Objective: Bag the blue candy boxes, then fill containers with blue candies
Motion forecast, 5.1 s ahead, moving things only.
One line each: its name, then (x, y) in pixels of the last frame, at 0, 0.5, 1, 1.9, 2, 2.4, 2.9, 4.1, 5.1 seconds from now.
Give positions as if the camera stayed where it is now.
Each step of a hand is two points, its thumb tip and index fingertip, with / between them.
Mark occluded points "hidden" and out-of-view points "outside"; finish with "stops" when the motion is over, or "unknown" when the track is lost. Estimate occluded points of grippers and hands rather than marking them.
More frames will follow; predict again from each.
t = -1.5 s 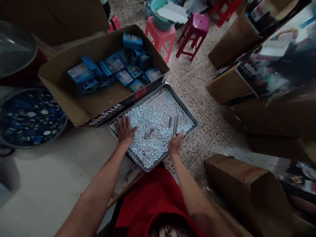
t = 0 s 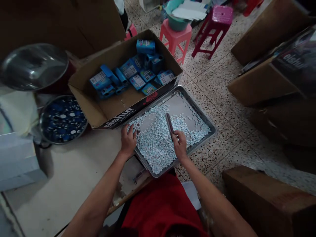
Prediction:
narrow metal scoop: (170, 127) (191, 125) (175, 125) (184, 132) (176, 132) (170, 134) (170, 139) (161, 133) (170, 129)
blue candy container: (109, 74) (109, 74) (109, 74) (109, 74) (109, 74) (109, 74) (107, 76) (149, 131) (156, 118)
left hand: (138, 132)/(136, 126) (147, 130)/(141, 128) (165, 168)/(170, 166) (160, 129)/(156, 122) (165, 128)/(161, 121) (153, 121)/(153, 113) (106, 72)/(98, 71) (143, 133)/(145, 125) (159, 121)/(153, 117)
right hand: (173, 134)/(172, 134) (194, 136)/(192, 135) (177, 135)/(176, 135) (185, 143)/(182, 142) (179, 143)/(177, 142) (173, 140)/(173, 142) (175, 144)/(173, 144) (168, 134)/(169, 136) (175, 135)/(174, 134)

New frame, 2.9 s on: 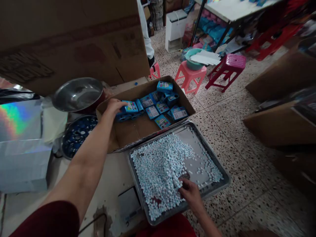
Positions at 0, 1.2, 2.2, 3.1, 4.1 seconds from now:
narrow metal scoop: (176, 179) (166, 173) (177, 165) (171, 172) (181, 172)
blue candy container: (129, 107) (154, 164) (165, 151) (157, 162) (170, 157)
left hand: (130, 105)/(124, 104) (149, 166)/(153, 158) (167, 156)/(161, 151) (154, 163)/(156, 159) (171, 160)/(166, 153)
right hand: (180, 190)/(178, 188) (175, 179)/(175, 182) (182, 175)/(181, 173) (177, 179)/(178, 179) (184, 183)/(183, 181)

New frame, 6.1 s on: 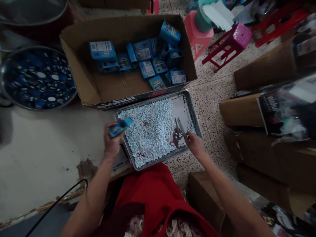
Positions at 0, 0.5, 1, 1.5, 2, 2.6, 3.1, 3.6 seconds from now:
narrow metal scoop: (182, 129) (176, 130) (162, 134) (162, 131) (172, 133) (165, 135) (163, 132) (175, 112)
blue candy container: (120, 127) (77, 126) (81, 124) stops
blue candy container: (102, 51) (102, 51) (102, 51) (106, 52) (110, 84) (146, 125) (146, 123) (143, 122)
left hand: (124, 132)/(115, 126) (92, 133)/(70, 134) (157, 131)/(154, 120) (109, 63)/(104, 38) (109, 90)/(111, 72) (139, 126)/(148, 120) (139, 124)/(145, 118) (146, 123)/(142, 117)
right hand: (187, 137)/(186, 136) (178, 140)/(179, 141) (162, 142)/(160, 141) (164, 143)/(164, 141) (181, 147)/(178, 145) (175, 143)/(172, 142) (171, 140)/(172, 139) (177, 122)/(177, 122)

